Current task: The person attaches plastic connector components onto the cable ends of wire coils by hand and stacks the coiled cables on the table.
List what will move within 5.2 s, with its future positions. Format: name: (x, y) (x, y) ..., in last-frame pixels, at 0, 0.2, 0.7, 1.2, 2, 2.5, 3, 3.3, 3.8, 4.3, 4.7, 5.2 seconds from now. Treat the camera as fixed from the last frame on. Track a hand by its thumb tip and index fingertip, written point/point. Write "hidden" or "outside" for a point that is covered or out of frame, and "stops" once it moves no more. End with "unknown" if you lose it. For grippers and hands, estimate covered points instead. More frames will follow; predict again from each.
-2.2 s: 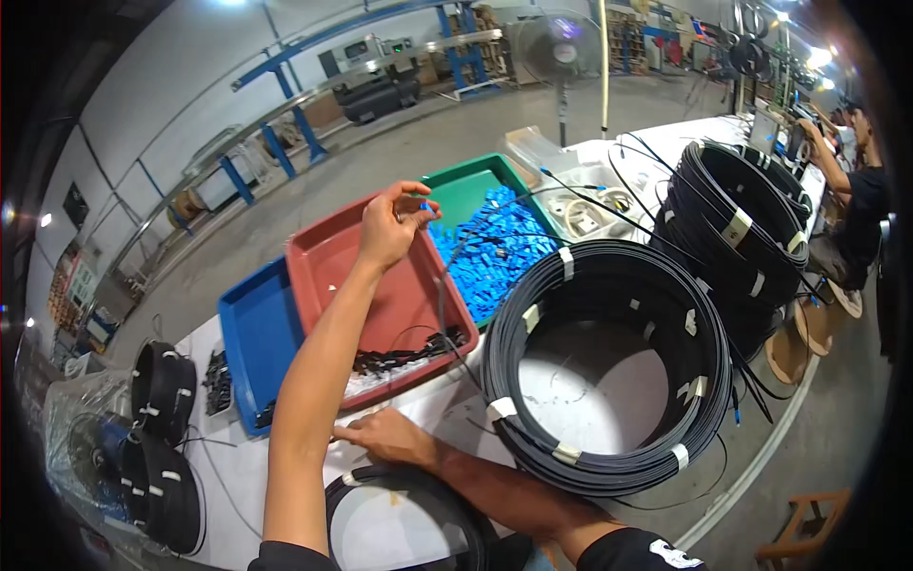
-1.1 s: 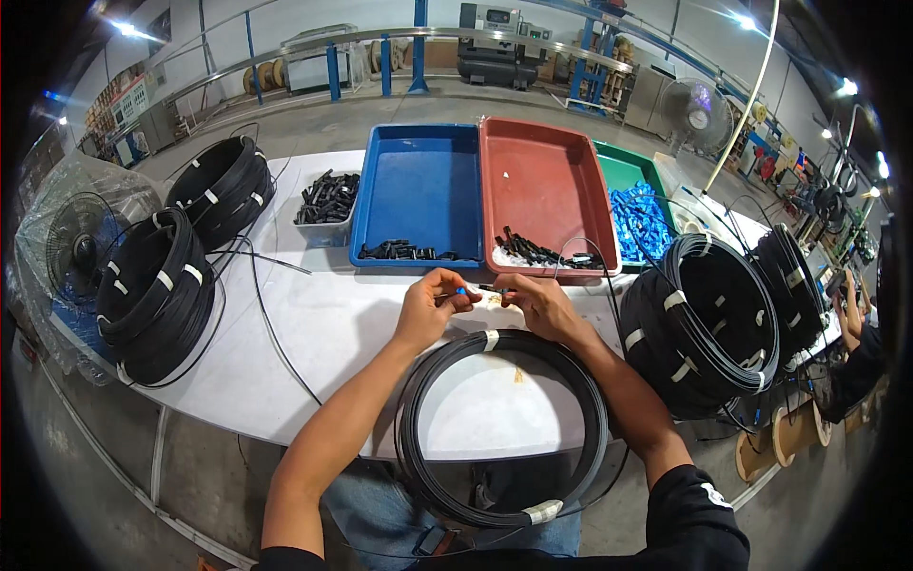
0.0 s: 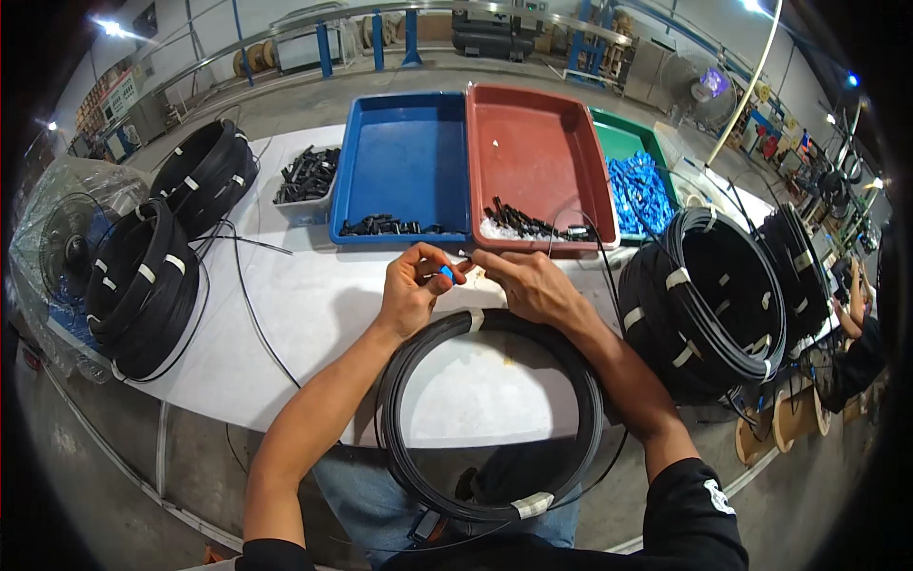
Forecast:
blue plastic connector housing: (447, 273) (449, 269) (434, 260) (443, 273) (447, 279) (459, 281) (465, 268) (460, 274) (456, 278) (470, 300) (408, 259) (408, 259)
left hand: (449, 280)/(446, 264) (449, 278)/(446, 261) (439, 269)/(427, 255) (451, 281)/(450, 267) (454, 285)/(453, 272) (464, 291)/(462, 275) (468, 274)/(464, 246) (463, 281)/(457, 252) (452, 275)/(448, 256) (341, 270)/(317, 228) (278, 485)/(252, 460) outside/(250, 564)
right hand: (489, 278)/(476, 257) (488, 280)/(477, 258) (502, 271)/(493, 255) (501, 273)/(493, 263) (497, 278)/(494, 268) (488, 281)/(486, 270) (495, 269)/(490, 259) (491, 271)/(488, 263) (485, 275)/(479, 269) (496, 283)/(479, 267) (493, 277)/(478, 257) (523, 522)/(473, 452)

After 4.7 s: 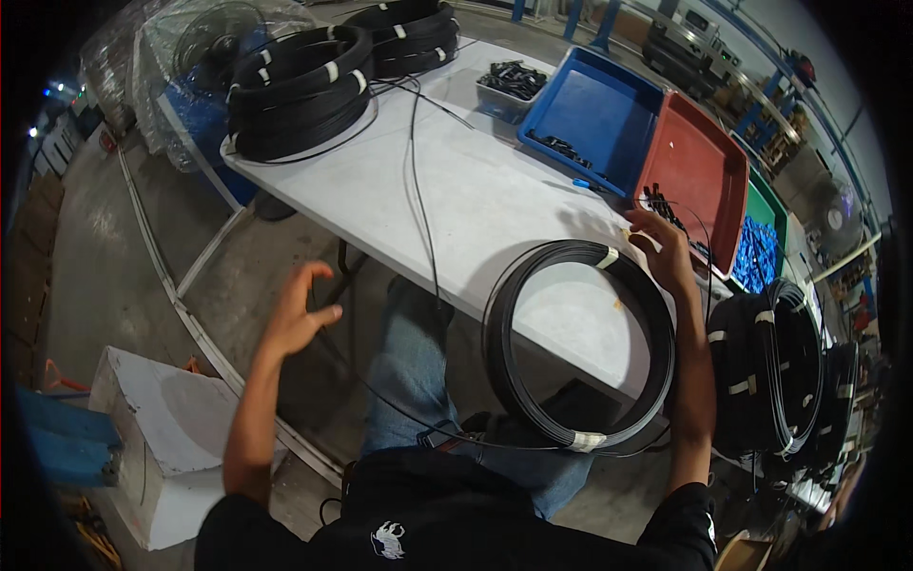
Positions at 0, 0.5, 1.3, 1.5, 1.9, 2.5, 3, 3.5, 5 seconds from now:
blue plastic connector housing: (582, 184) (582, 184) (582, 184) (582, 184) (641, 142) hidden hidden (700, 45) hidden
black cable coil with two tape bands: (581, 345) (581, 345) (583, 338) (580, 342) (655, 320) (796, 163) (736, 266) (643, 324) (598, 434)
left hand: (336, 312)/(327, 276) (267, 395)/(257, 368) (325, 193)/(344, 155) (361, 149)/(376, 114) (294, 170)/(300, 131) (507, 331)/(618, 358) (361, 236)/(417, 209) (513, 283)/(438, 195) (535, 377)/(482, 194)
right hand: (632, 239)/(630, 216) (577, 443)/(576, 350) (519, 418)/(502, 366) (525, 422)/(513, 368) (687, 406)/(793, 306) unknown

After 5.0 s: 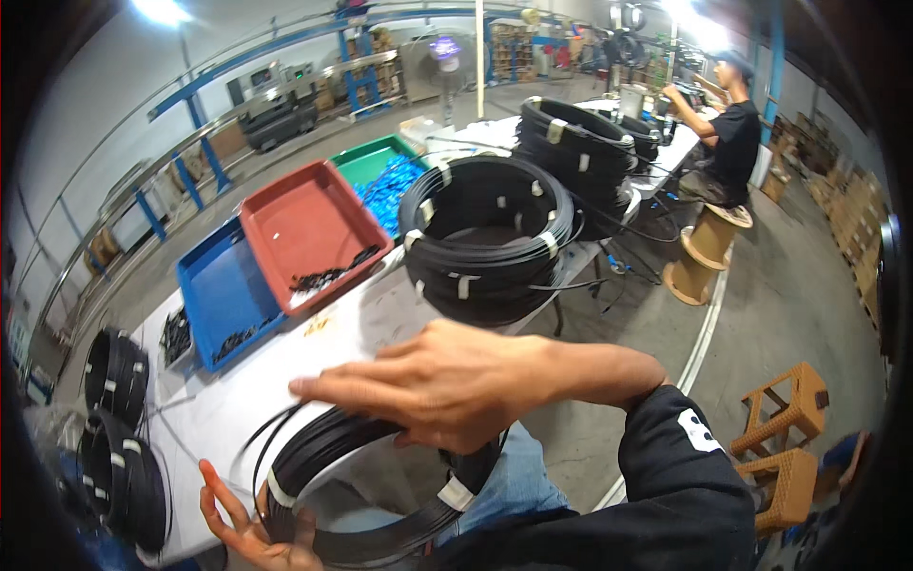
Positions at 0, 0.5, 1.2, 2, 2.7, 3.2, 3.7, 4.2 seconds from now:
black cable coil with two tape bands: (385, 478) (341, 396) (483, 58) (573, 146) (566, 104) (566, 104) (574, 122) (567, 132)
left hand: (300, 514)/(195, 484) (260, 426)/(189, 364) (442, 91)/(447, 48) (564, 135)/(556, 126) (476, 84)/(476, 90) (264, 209)/(269, 213) (544, 82)/(508, 84) (553, 102)/(523, 107)
right hand: (417, 441)/(306, 376) (413, 378)/(344, 304) (567, 103)/(556, 75) (609, 158)/(623, 149) (658, 131)/(664, 139) (572, 107)/(578, 119) (583, 198)/(585, 211) (582, 155)/(579, 159)

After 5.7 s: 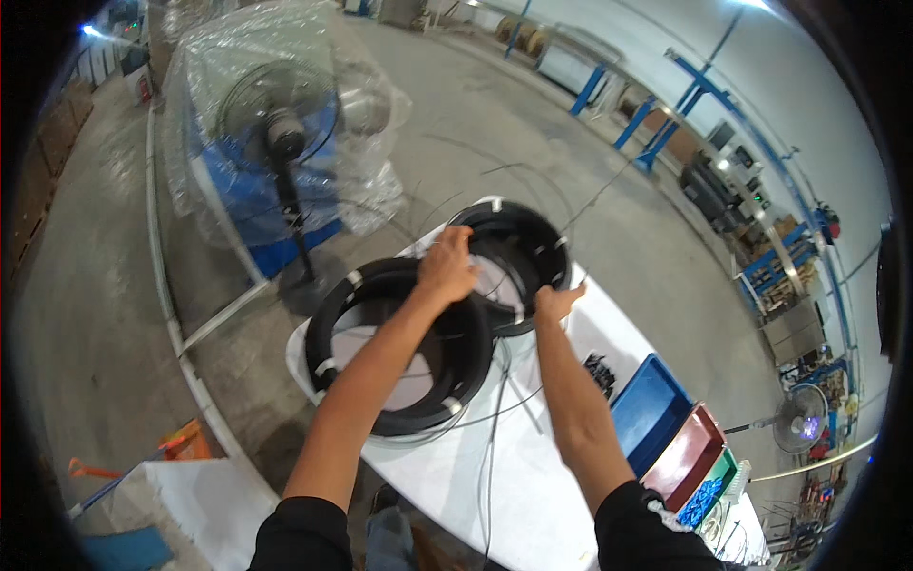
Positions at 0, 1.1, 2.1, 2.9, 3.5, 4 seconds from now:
black cable coil with four tape bands: (506, 264) (635, 368) (546, 562) outside stops
left hand: (479, 267)/(466, 232) (587, 301)/(565, 246) (582, 533)/(609, 517) (600, 540)/(614, 539) (590, 440)/(602, 437) (590, 448)/(604, 449)
right hand: (546, 290)/(585, 284) (710, 434)/(766, 386) (687, 551)/(700, 549) (659, 490)/(665, 485) (641, 503)/(642, 499) (601, 518)/(603, 512)

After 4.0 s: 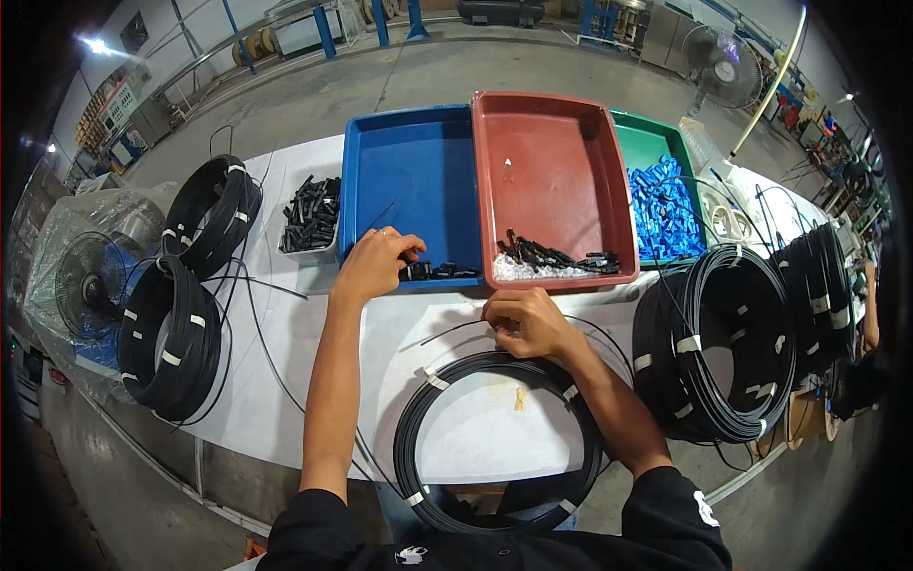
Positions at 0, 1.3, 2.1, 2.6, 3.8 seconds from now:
small black connector cap: hidden hidden (425, 235) (447, 233) (442, 247)
left hand: (400, 265)/(420, 252) (408, 255)/(433, 245) (428, 234)/(437, 215) (438, 230)/(438, 205) (441, 255)/(437, 219)
right hand: (503, 330)/(497, 322) (500, 336)/(491, 322) (488, 319)/(480, 306) (503, 268)/(499, 257) (501, 263)/(500, 252)

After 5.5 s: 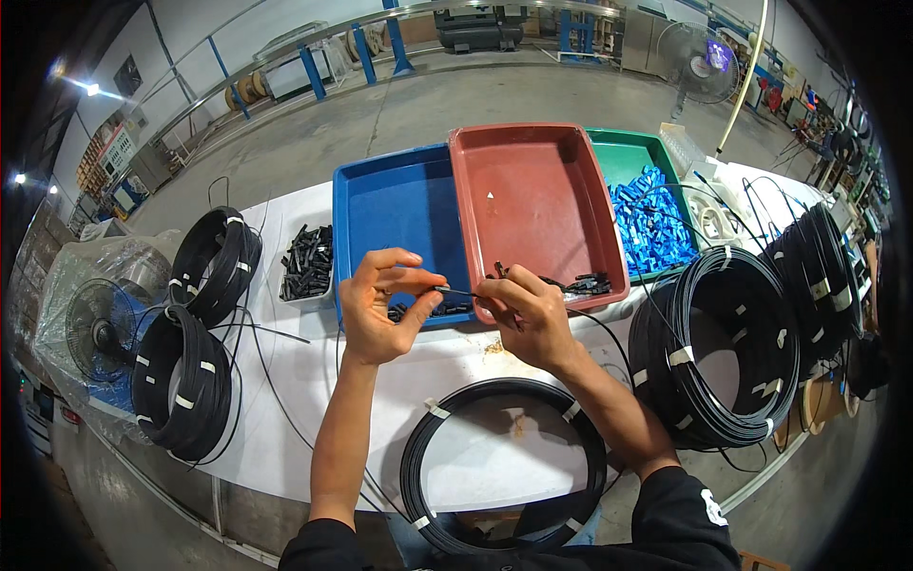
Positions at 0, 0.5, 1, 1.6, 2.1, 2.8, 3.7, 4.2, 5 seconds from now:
small black connector cap: (435, 288) (462, 327) hidden hidden hidden hidden hidden hidden hidden
long black connector body: hidden hidden hidden hidden (576, 256) (568, 251) (402, 318) (417, 324) (434, 331)
left hand: (439, 295)/(418, 261) (430, 345)/(458, 310) (404, 302)/(418, 286) (553, 291)/(575, 291) (554, 264)/(559, 259) (568, 243)/(573, 233) (405, 328)/(399, 291) (419, 339)/(415, 304) (436, 345)/(429, 310)
right hand: (484, 302)/(481, 292) (450, 345)/(454, 320) (448, 359)/(441, 353) (450, 365)/(438, 356) (447, 367)/(434, 355) (448, 366)/(438, 359) (457, 351)/(453, 344) (469, 350)/(465, 344) (470, 352)/(465, 346)

